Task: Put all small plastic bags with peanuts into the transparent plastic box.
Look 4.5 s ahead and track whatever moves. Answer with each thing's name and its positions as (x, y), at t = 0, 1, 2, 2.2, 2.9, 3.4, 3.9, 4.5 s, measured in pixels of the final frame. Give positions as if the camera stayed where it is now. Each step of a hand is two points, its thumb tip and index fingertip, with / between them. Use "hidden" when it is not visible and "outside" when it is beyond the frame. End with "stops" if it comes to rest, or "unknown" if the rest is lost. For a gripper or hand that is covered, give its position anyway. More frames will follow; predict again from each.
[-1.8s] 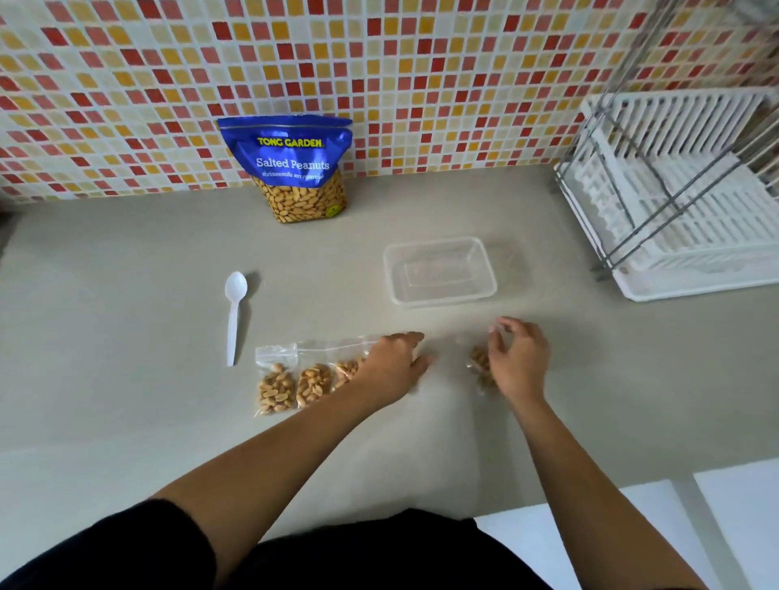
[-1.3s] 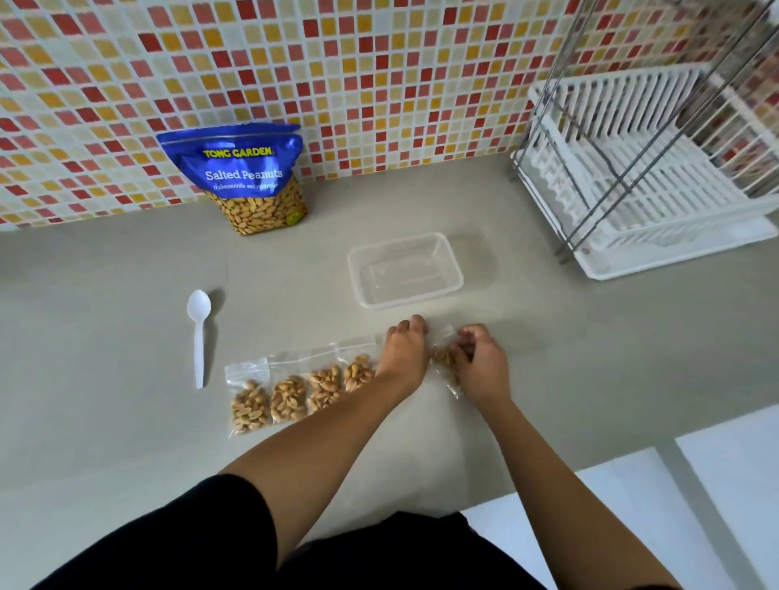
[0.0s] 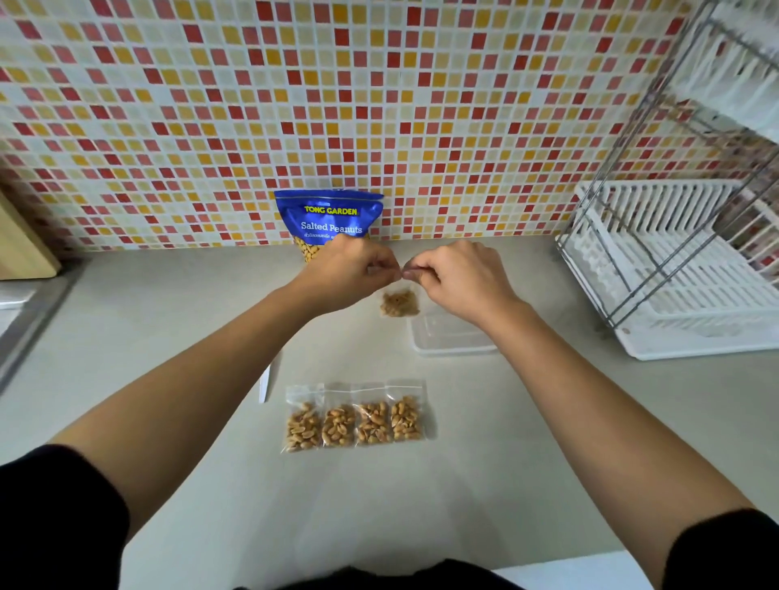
small clear bag of peanuts: (399, 298) (410, 325) (444, 417) stops
transparent plastic box: (453, 332) (453, 332) (453, 332) (453, 332) (377, 321) (357, 324) (355, 324) (364, 330)
transparent plastic lid: (453, 327) (453, 327) (453, 327) (453, 327) (377, 318) (358, 322) (386, 275) (436, 317)
left hand: (399, 271)/(396, 272) (405, 308)/(402, 303) (429, 382)/(414, 383) (412, 340)/(402, 342) (343, 336)/(325, 323) (320, 333)/(302, 323) (323, 267)/(323, 262) (304, 344)/(304, 342)
right hand: (409, 266)/(402, 265) (429, 294)/(426, 300) (449, 373)/(459, 363) (480, 337)/(489, 323) (404, 335)/(424, 314) (382, 336)/(407, 315) (418, 266)/(431, 238) (458, 319)/(481, 315)

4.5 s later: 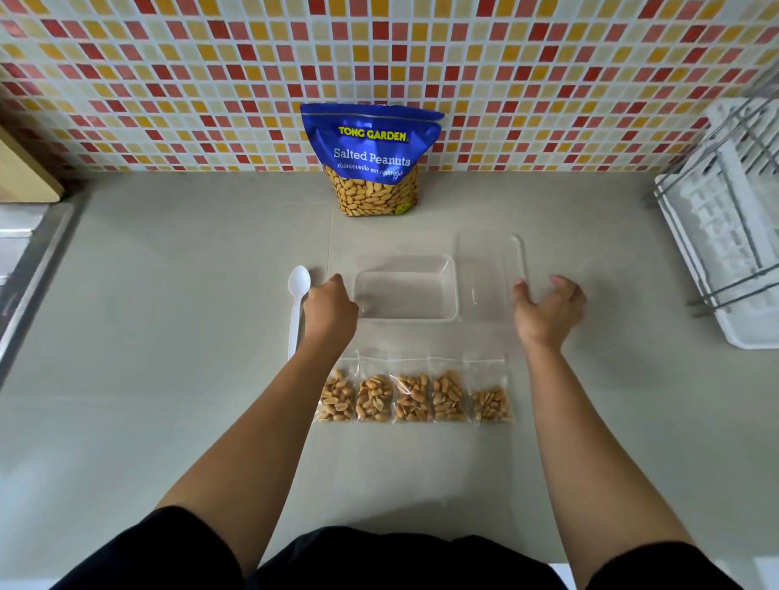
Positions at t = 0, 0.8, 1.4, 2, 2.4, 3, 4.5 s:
small clear bag of peanuts: (337, 393) (337, 393) (337, 393) (337, 393) (337, 393) (335, 398) (368, 310)
small clear bag of peanuts: (374, 393) (374, 393) (374, 393) (374, 393) (374, 393) (374, 393) (389, 401)
small clear bag of peanuts: (448, 391) (448, 391) (448, 391) (448, 391) (448, 391) (457, 388) (404, 309)
small clear bag of peanuts: (489, 397) (500, 378) (418, 305) (417, 305) (421, 311) stops
transparent plastic box: (405, 290) (402, 292) (401, 298) (401, 298) stops
left hand: (336, 304)/(337, 300) (336, 311)/(335, 307) (330, 311)/(337, 304) (335, 311)/(334, 295) (327, 367)/(331, 338) (336, 405)/(339, 377) (382, 406)/(380, 381)
right hand: (520, 285)/(549, 280) (519, 351)/(521, 352) (425, 305)/(423, 273) (427, 301)/(415, 295) (456, 389)/(461, 372) (454, 407)/(457, 384) (417, 414)/(410, 381)

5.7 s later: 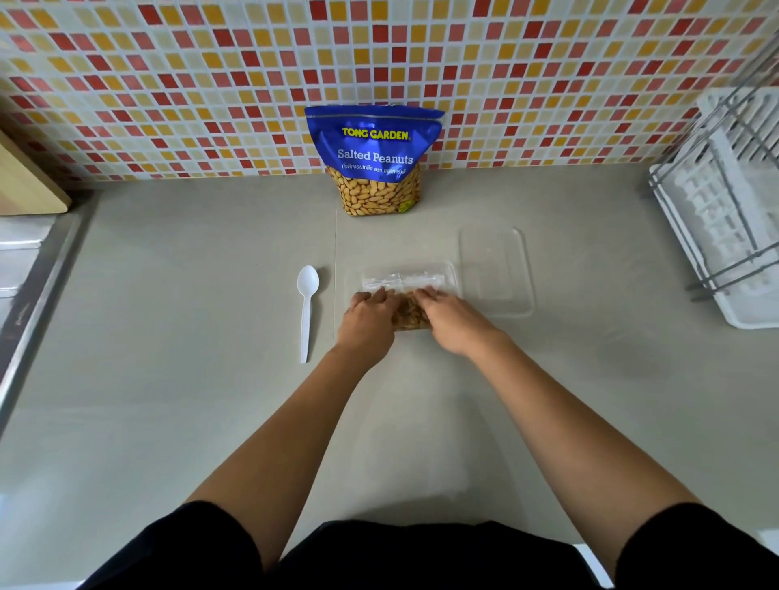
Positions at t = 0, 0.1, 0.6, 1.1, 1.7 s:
transparent plastic lid: (495, 271) (495, 271) (493, 274) (435, 265) (407, 301)
left hand: (377, 322)/(398, 296) (370, 316)/(380, 288) (354, 318)/(348, 279) (369, 247)/(357, 233) (348, 309)/(354, 293)
right hand: (440, 312)/(417, 282) (436, 307)/(423, 275) (490, 312)/(533, 285) (490, 242)/(503, 237) (457, 277)/(455, 262)

